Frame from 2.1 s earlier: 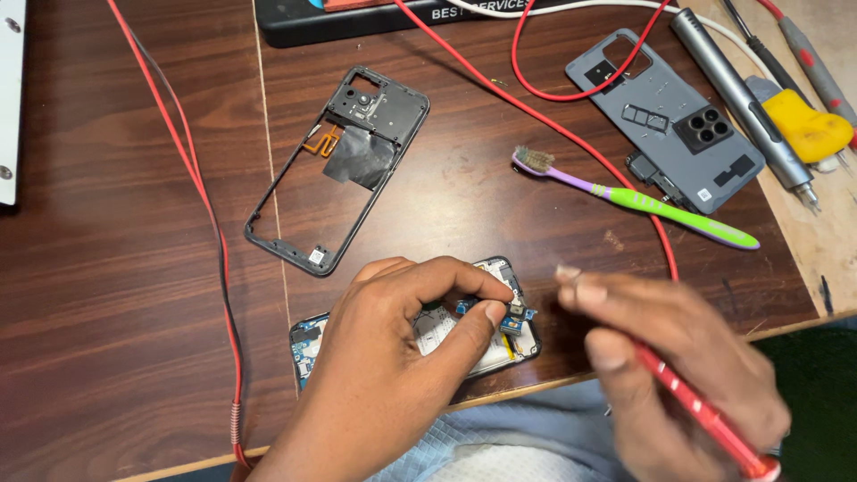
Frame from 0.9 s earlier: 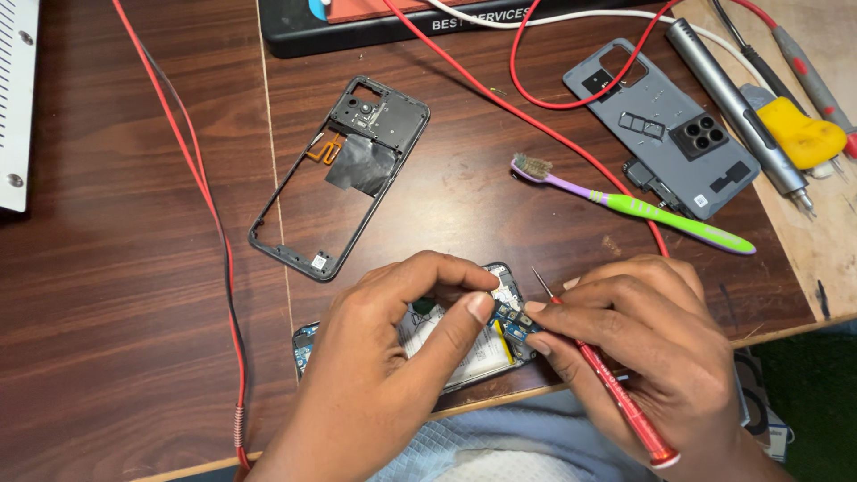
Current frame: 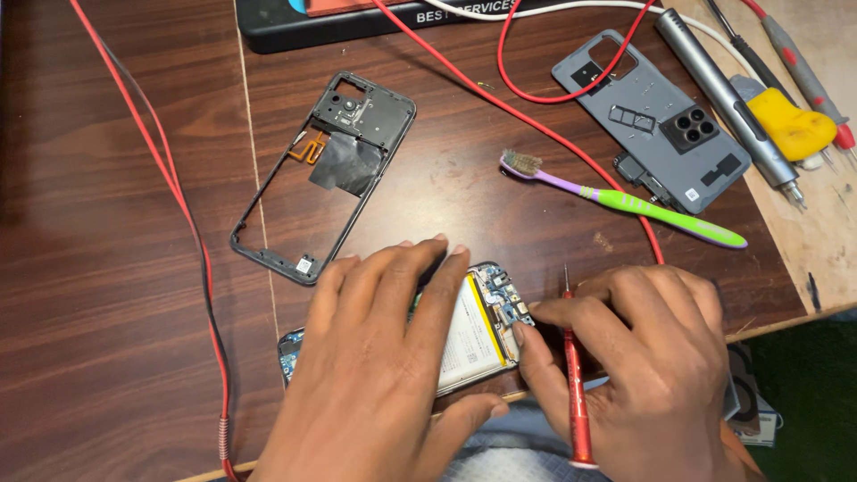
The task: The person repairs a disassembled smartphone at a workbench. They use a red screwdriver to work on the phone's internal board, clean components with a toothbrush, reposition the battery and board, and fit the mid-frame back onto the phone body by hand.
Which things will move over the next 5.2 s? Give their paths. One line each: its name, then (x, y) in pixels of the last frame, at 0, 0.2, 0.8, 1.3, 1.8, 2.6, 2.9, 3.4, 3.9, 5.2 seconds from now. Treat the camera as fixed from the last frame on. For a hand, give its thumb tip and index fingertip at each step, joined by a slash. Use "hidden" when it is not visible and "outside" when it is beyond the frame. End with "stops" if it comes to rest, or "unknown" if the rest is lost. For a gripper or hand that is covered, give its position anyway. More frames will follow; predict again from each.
opened smartphone body with battery: (445, 335) (427, 340) (426, 346) (438, 359) (527, 479) (541, 476) (543, 472) (556, 478) outside outside
red screwdriver: (574, 375) (568, 369) (591, 274) (569, 241) stops
small blue circuit board: (506, 303) (506, 305) (496, 291) (495, 278) (510, 395) (492, 423) (504, 418) (535, 429) (529, 433) (551, 448)
left hand: (493, 409)/(451, 249) (469, 414)/(423, 260) (470, 405)/(417, 270) (475, 401)/(430, 279) outside/(498, 396) (494, 444)/(496, 419) (472, 424)/(476, 460) (486, 445)/(512, 427) (480, 443)/(493, 448) (524, 444)/(504, 469)
right hand: (527, 331)/(545, 311) (526, 345)/(537, 307) (610, 268)/(553, 220) (533, 311)/(532, 267) (556, 416)/(529, 377) (558, 437)/(534, 401) (562, 424)/(539, 397) (581, 431)/(559, 393) (573, 424)/(554, 403) (577, 446)/(558, 424)

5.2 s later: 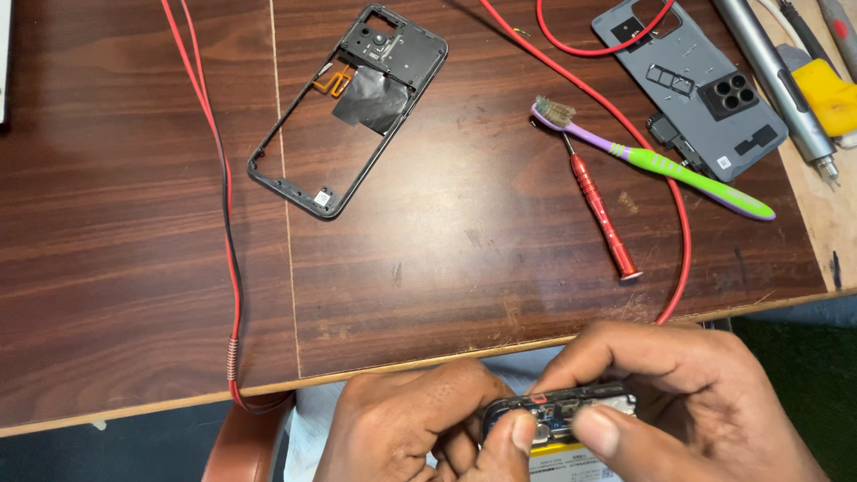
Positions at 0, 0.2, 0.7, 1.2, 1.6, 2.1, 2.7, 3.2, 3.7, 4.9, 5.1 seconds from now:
small blue circuit board: (553, 419) (552, 424) (527, 438) (552, 402) (549, 402) (552, 406) (550, 407) (541, 391) (550, 387) stops
left hand: (528, 411)/(504, 435) (533, 420)/(499, 450) (559, 415)/(494, 459) (513, 405)/(502, 428) (517, 407)/(508, 429) (527, 407)/(513, 435) (523, 412)/(510, 437) (469, 376)/(512, 428) (491, 448)/(522, 422) (507, 424)/(534, 414) (508, 427)/(529, 419)
right hand: (579, 420)/(562, 397) (570, 419)/(568, 411) (588, 429)/(599, 419) (586, 405)/(550, 378) (579, 417)/(552, 380) (559, 420)/(552, 392) (562, 427)/(555, 392) (591, 403)/(562, 366) (596, 398)/(572, 361) (584, 388)/(543, 373) (565, 406)/(543, 377)

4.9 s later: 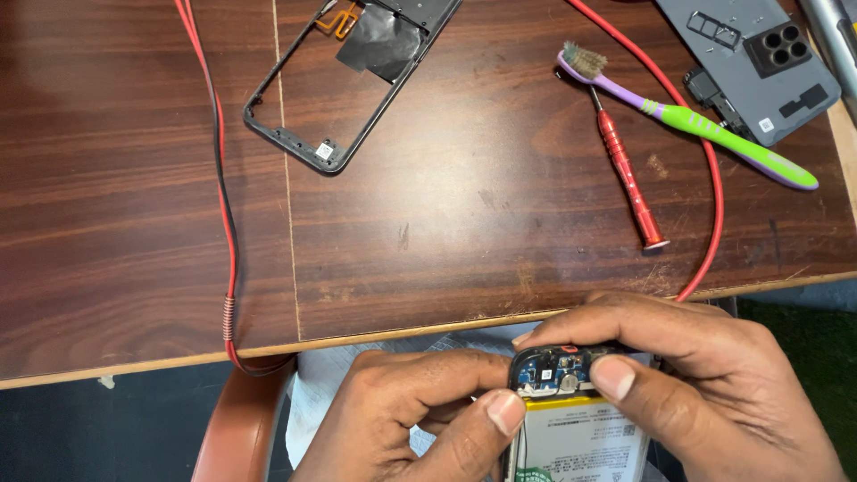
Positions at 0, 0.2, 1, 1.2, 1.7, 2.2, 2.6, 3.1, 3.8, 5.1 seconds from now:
opened smartphone body with battery: (578, 435) (570, 437) (561, 441) (563, 443) (586, 442) (581, 445) (598, 443) (605, 449) stops
small blue circuit board: (558, 370) (558, 367) (572, 369) (576, 371) (570, 380) (575, 380) (597, 375) (603, 374) (598, 370) (600, 365)
left hand: (512, 396)/(540, 387) (513, 399)/(534, 392) (516, 405)/(531, 401) (525, 400)/(531, 404) (521, 399)/(527, 416) (526, 403)/(535, 412) (546, 401)/(559, 413) (555, 406)/(536, 462) (547, 404)/(533, 468) (553, 423)/(558, 425)
right hand: (596, 363)/(552, 346) (574, 381)/(551, 350) (561, 393)/(569, 366) (565, 391)/(577, 368) (608, 362)/(569, 356) (588, 386)/(569, 355) (603, 399)/(577, 340) (612, 398)/(576, 340) (614, 396)/(559, 344) (602, 405)/(561, 376)

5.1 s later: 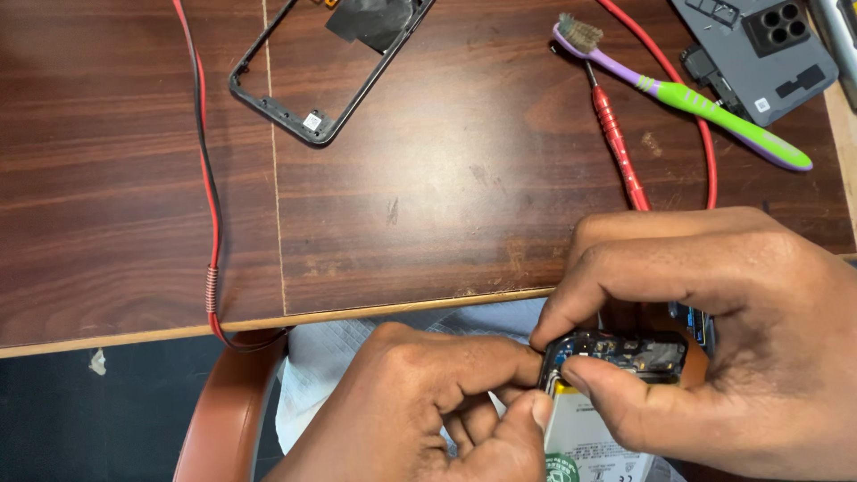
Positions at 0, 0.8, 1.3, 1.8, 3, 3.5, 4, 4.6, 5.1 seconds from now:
opened smartphone body with battery: (589, 435) (589, 434) (580, 434) (580, 437) (574, 444) (574, 445) (534, 294) (261, 167) (251, 182)
small blue circuit board: (589, 347) (589, 342) (583, 342) (585, 338) (574, 332) (575, 332) (620, 226) hidden hidden
black phone mid-frame: (335, 43) (335, 43) (335, 43) (335, 43) (335, 43) (335, 43) (335, 43) (335, 43) (442, 103)
left hand: (539, 404)/(545, 407) (510, 406)/(539, 380) (513, 434)/(535, 376) (512, 456)/(532, 382) outside/(501, 432) outside/(496, 436) (391, 295)/(422, 267) (210, 136)/(258, 70) (203, 169)/(281, 110)
right hand: (590, 386)/(550, 357) (587, 377)/(550, 343) (565, 376)/(537, 341) (561, 367)/(535, 338) (553, 364)/(528, 330) (557, 363)/(530, 326) (626, 234)/(606, 213) (474, 198)/(478, 172) (450, 224)/(479, 169)

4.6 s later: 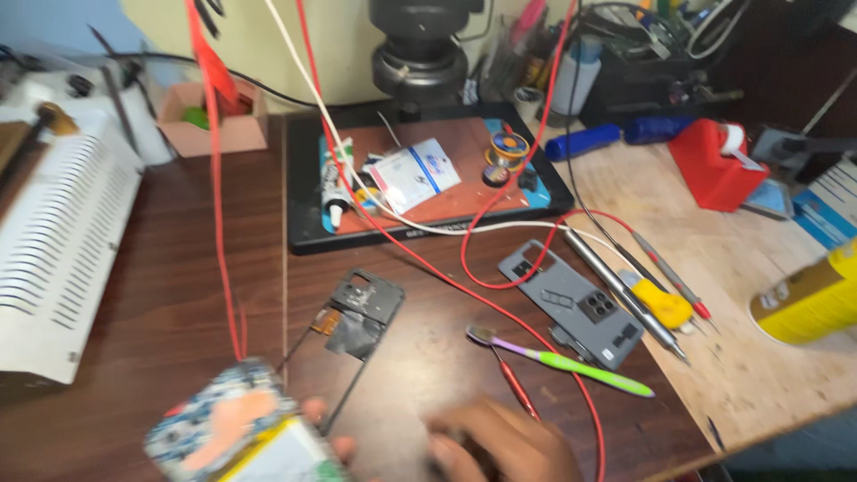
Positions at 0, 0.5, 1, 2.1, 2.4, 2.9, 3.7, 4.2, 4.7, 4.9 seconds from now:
opened smartphone body with battery: (254, 449) (245, 467) (369, 449) (385, 425) stops
black phone mid-frame: (341, 341) (399, 393) (449, 393) stops
small black speaker module: (568, 341) (568, 341) (568, 341) (593, 304) (615, 360) outside outside outside outside outside
left hand: (214, 429)/(260, 366) (204, 462)/(277, 398) (280, 432)/(359, 370) (308, 408)/(391, 350) (307, 404)/(390, 346) stops
right hand: (438, 445)/(439, 420) (421, 478)/(437, 422) (590, 347)/(593, 327) (612, 304)/(618, 299) (629, 349)/(614, 354) outside outside/(484, 453) (505, 481)/(494, 456) outside outside

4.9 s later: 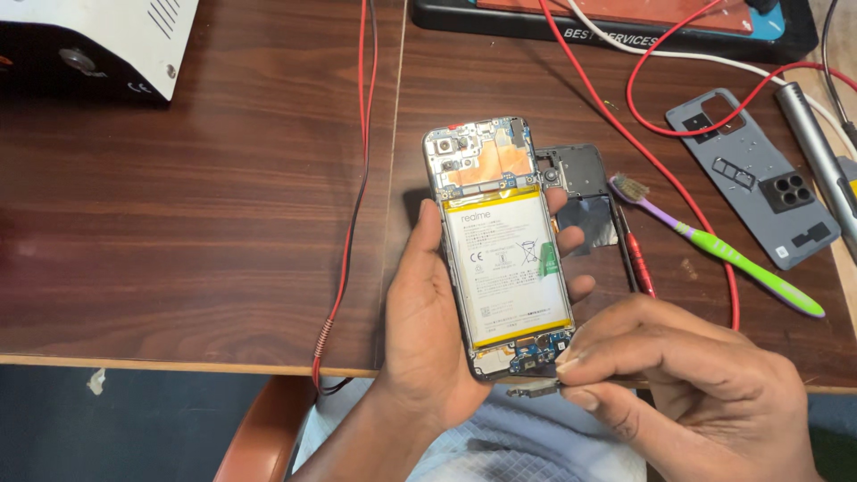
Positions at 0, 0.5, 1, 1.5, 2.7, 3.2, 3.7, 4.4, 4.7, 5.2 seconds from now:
opened smartphone body with battery: (499, 249) (495, 252) (465, 233) (482, 267) (500, 251) stops
small blue circuit board: (538, 352) (536, 359) (486, 325) (493, 354) (546, 351) (546, 351) (546, 351) (546, 351) (546, 351) hidden
small black speaker module: (538, 387) (650, 290) (648, 291) (619, 328) (560, 307) (565, 304) (563, 306) (558, 286) stops
green and purple toothbrush: (710, 242) (710, 242) (710, 242) (710, 242) (734, 240) (683, 326) (652, 406) (590, 387) (598, 374) (591, 381)
left hand: (422, 203)/(523, 172) (420, 199)/(528, 184) (456, 201)/(419, 130) (469, 247)/(462, 179) (542, 322)/(553, 291) (546, 328)/(550, 290) (539, 333)/(542, 297) (528, 326)/(528, 289) (525, 324)/(531, 280) (519, 316)/(530, 277)
right hand: (586, 399)/(572, 375) (667, 293)/(670, 275) (671, 306)/(675, 277) (635, 346)/(634, 321) (773, 281)/(766, 255) (680, 384)/(672, 339) (640, 379)/(621, 341) (602, 436)/(595, 388) (594, 430)/(588, 386) (619, 422)/(613, 354)

